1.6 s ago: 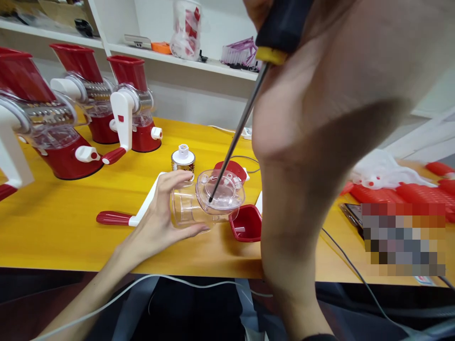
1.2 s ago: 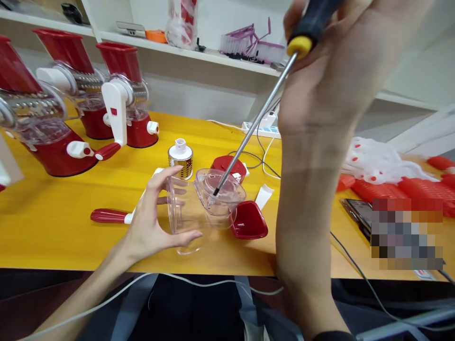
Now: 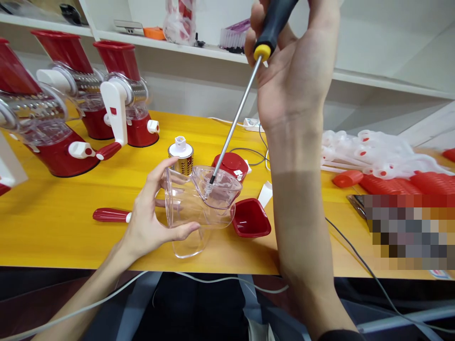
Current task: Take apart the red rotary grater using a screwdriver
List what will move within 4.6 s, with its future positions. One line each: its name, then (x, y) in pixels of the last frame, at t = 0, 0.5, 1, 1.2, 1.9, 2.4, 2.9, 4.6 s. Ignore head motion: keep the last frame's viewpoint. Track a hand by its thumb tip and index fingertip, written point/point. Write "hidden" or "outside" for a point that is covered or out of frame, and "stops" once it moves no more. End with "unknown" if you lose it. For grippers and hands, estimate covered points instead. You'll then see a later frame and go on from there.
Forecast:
black and yellow screwdriver: (259, 60) (261, 67) (262, 69) (257, 70) (257, 72) (255, 68) (255, 65) (280, 12)
clear plastic grater housing: (200, 206) (201, 206) (202, 208) (201, 207) (202, 208) (202, 207) (202, 207) (198, 188)
left hand: (199, 220)/(176, 159) (201, 223)/(177, 160) (202, 224)/(179, 160) (202, 223)/(177, 159) (201, 223)/(178, 159) (202, 224)/(178, 160) (201, 222)/(177, 159) (197, 213)/(175, 177)
right hand: outside outside outside outside outside/(288, 2) outside/(278, 1) outside/(276, 1) unknown

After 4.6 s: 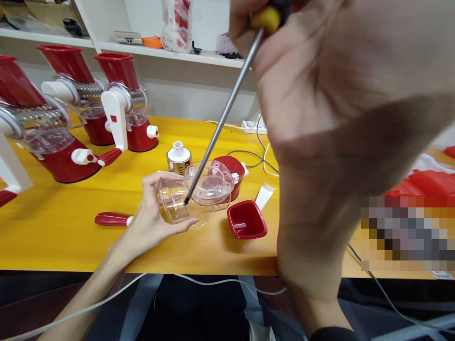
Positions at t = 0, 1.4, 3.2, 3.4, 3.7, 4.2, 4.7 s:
black and yellow screwdriver: (259, 38) (379, 25) (377, 85) (373, 94) (369, 105) (354, 100) (324, 109)
clear plastic grater housing: (196, 192) (207, 182) (215, 190) (214, 186) (212, 179) (209, 183) (205, 173)
left hand: (195, 216)/(173, 182) (218, 201)/(214, 169) (212, 212)/(228, 170) unknown

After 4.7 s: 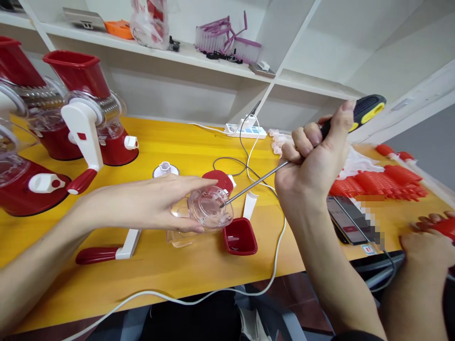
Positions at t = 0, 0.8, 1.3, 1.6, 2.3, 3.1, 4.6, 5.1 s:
black and yellow screwdriver: (306, 152) (302, 180) (297, 184) (302, 196) (285, 207) (277, 201) (270, 204) (268, 203)
clear plastic grater housing: (202, 211) (214, 215) (201, 219) (195, 227) (187, 219) (191, 222) (178, 214) (173, 203)
left hand: (204, 224)/(219, 187) (222, 236)/(206, 200) (209, 239)/(199, 205) (196, 233)/(195, 214) (183, 241)/(174, 201) (167, 221)/(180, 198) (163, 222)/(160, 199) (162, 217)/(152, 194)
right hand: (362, 94)/(325, 130) (357, 134)/(327, 164) (349, 147)/(325, 165) (359, 154)/(329, 173) (321, 170)/(296, 183) (310, 169)/(285, 180) (304, 172)/(281, 183) (303, 171)/(280, 184)

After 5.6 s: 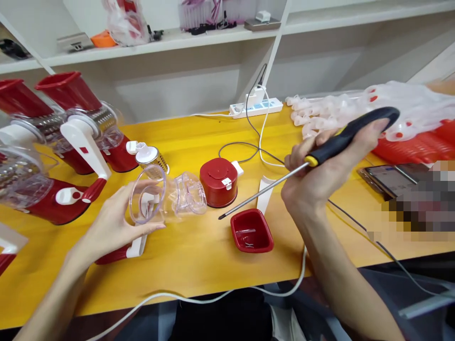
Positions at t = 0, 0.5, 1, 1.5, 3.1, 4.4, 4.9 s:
black and yellow screwdriver: (309, 162) (286, 162) (285, 167) (298, 166) (302, 170) (255, 159) (253, 161)
clear plastic grater housing: (167, 196) (168, 204) (170, 208) (169, 205) hidden (165, 190) (170, 193)
right hand: (405, 107)/(324, 145) (309, 132)/(300, 152) (307, 135)/(297, 155) (341, 134)/(317, 154) (350, 163)/(328, 151) (288, 135)/(289, 129) (282, 140)/(285, 128)

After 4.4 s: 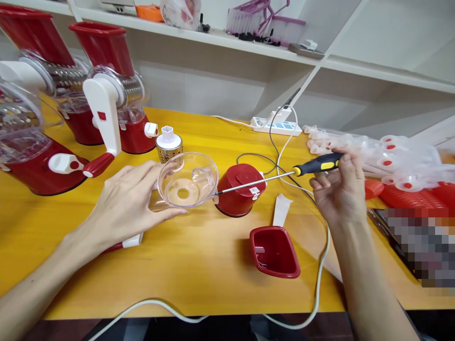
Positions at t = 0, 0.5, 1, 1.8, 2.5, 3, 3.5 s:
clear plastic grater housing: (188, 182) (190, 187) (190, 186) (190, 188) (191, 190) (192, 192) (193, 193)
left hand: (185, 208)/(176, 168) (187, 211)/(175, 172) (188, 208)/(175, 171) (188, 213)/(181, 171) (187, 213)/(180, 172) (187, 214)/(181, 175) (187, 217)/(183, 176)
right hand: (340, 157)/(335, 151) (329, 160)/(330, 149) (340, 156)/(327, 149) (331, 163)/(325, 149) (328, 160)/(325, 149) (325, 163)/(323, 160) (325, 163)/(323, 158)

